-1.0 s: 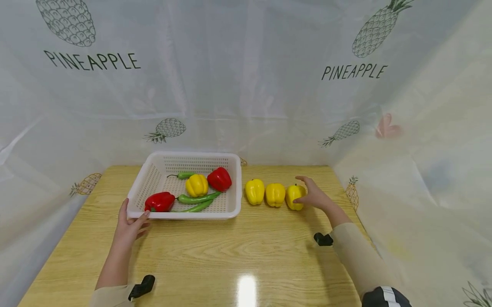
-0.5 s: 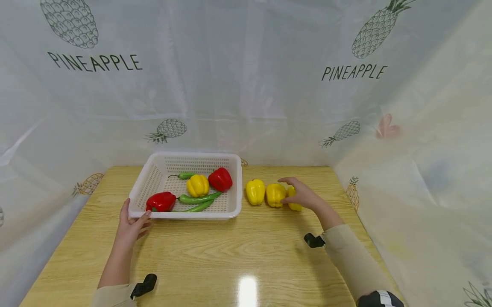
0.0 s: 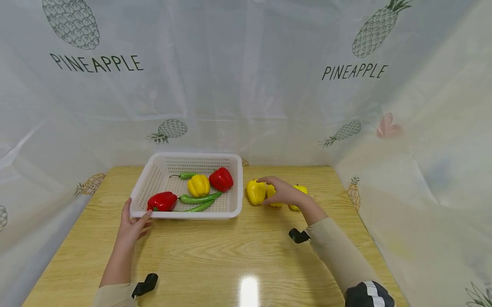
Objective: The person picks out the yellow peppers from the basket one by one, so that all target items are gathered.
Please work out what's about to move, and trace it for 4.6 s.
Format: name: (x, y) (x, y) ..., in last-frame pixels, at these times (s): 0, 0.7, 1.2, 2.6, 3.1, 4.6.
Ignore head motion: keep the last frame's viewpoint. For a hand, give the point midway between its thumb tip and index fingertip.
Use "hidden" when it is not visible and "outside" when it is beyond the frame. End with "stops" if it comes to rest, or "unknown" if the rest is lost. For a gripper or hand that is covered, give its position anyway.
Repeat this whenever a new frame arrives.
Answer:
right hand: (260, 194) (235, 192) (219, 193) (200, 186) stops

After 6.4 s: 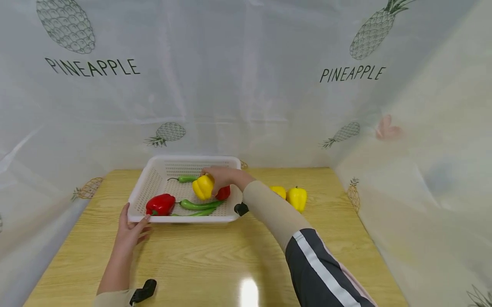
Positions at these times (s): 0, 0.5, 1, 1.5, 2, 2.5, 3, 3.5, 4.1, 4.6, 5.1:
yellow bell pepper: (203, 187) (215, 188) (227, 185) (244, 186) (267, 186) (284, 189) (301, 195) (316, 200) (320, 204) stops
right hand: (206, 190) (217, 190) (231, 187) (248, 189) (270, 190) (290, 193) (309, 199) (323, 204) stops

